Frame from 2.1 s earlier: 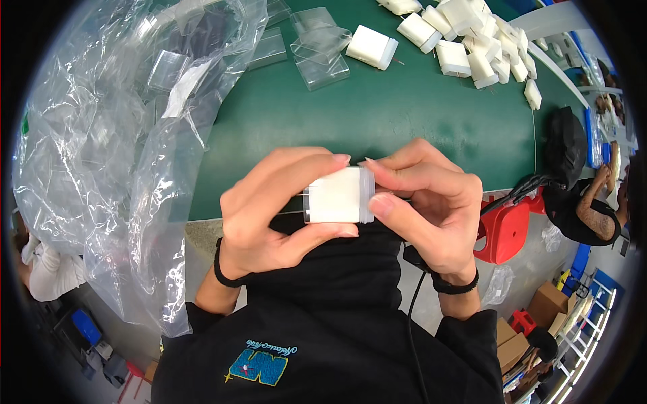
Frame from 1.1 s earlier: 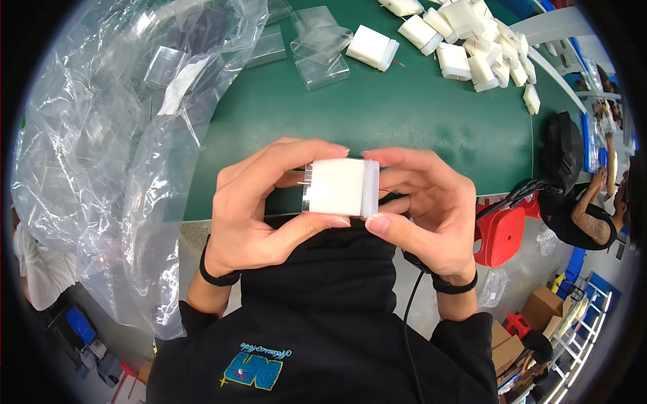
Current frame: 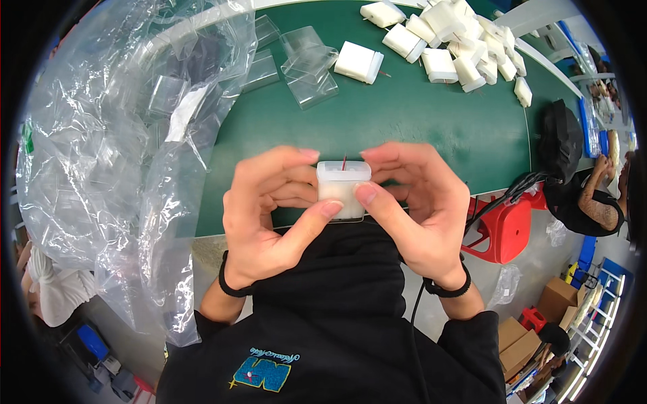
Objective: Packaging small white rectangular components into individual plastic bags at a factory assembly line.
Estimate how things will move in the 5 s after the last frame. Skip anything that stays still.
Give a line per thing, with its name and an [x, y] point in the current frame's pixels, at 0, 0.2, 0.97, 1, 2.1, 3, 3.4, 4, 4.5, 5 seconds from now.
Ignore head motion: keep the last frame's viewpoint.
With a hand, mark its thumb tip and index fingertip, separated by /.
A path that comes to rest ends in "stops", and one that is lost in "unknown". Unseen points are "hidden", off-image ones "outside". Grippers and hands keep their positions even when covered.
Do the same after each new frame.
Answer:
white component in clear case: [344, 189] [341, 197] [395, 285] [420, 312] hidden hidden hidden hidden hidden hidden
white rectangular component: [359, 63] [359, 63] [359, 63] [359, 63] [358, 65] [356, 151] [359, 163] [411, 154] [393, 180] [392, 193]
clear plastic case: [313, 88] [313, 88] [313, 88] [313, 88] [333, 131] [322, 153] [326, 162] [333, 136] [342, 181] [347, 193]
left hand: [340, 209]/[311, 156] [329, 199]/[323, 168] [344, 208]/[339, 162] [344, 202]/[339, 151] [348, 171]/[349, 133] [337, 174]/[324, 153] [336, 183]/[326, 164] [341, 168]/[329, 116] [347, 195]/[348, 154] [350, 203]/[353, 166]
right hand: [363, 192]/[364, 153] [358, 193]/[351, 171] [375, 207]/[371, 183] [382, 190]/[380, 173] [374, 48]/[382, 38] [352, 178]/[351, 139] [359, 185]/[348, 162] [406, 168]/[402, 145] [382, 190]/[377, 175] [376, 207]/[382, 195]

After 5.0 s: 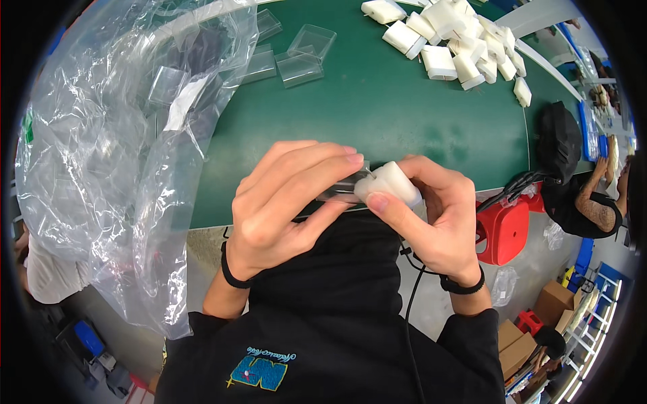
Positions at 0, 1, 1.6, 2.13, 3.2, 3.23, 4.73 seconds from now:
white rectangular component: [389, 188] [386, 206] [384, 190] [369, 198] [352, 196] [353, 200] [343, 196]
clear plastic case: [344, 185] [352, 199] [341, 190] [353, 198] [342, 197] [343, 200] [333, 197]
left hand: [347, 196]/[350, 158] [358, 211]/[363, 169] [357, 208]/[351, 160] [357, 214]/[367, 175] [355, 230]/[352, 157] [357, 235]/[352, 157] [360, 229]/[344, 164]
right hand: [373, 200]/[379, 189] [395, 195]/[395, 180] [402, 191]/[405, 169] [387, 195]/[384, 177] [387, 215]/[382, 164] [380, 222]/[376, 171] [374, 200]/[374, 175]

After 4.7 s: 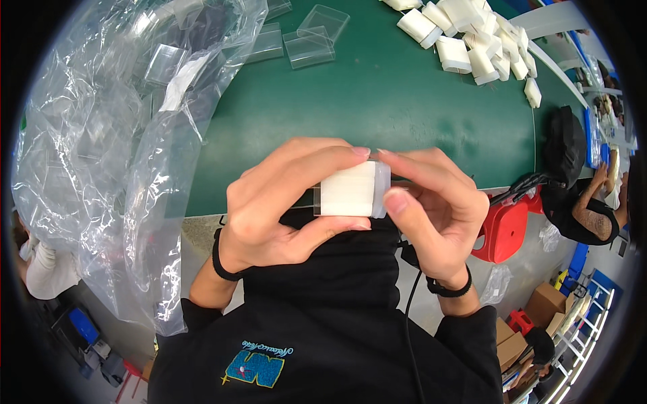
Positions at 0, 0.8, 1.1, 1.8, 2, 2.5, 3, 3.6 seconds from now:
white rectangular component: [354, 189] [368, 172] [354, 177] [360, 185] [356, 188] outside outside outside
clear plastic case: [343, 190] [361, 185] [352, 185] [356, 192] [353, 193] outside outside outside
clear plastic case: [323, 23] [323, 23] [323, 23] [323, 23] [323, 23] [323, 23] [323, 23] [341, 68]
left hand: [367, 223]/[354, 153] [337, 190]/[323, 159] [345, 186]/[329, 131] [346, 192]/[348, 154] [345, 201]/[339, 161] [324, 157]/[313, 125] [373, 157]/[344, 67] [343, 142]/[332, 77]
right hand: [383, 194]/[386, 167] [369, 201]/[389, 151] [363, 187]/[378, 145] [377, 181]/[375, 158] [366, 207]/[365, 179] outside [421, 4]/outside [392, 17]/outside

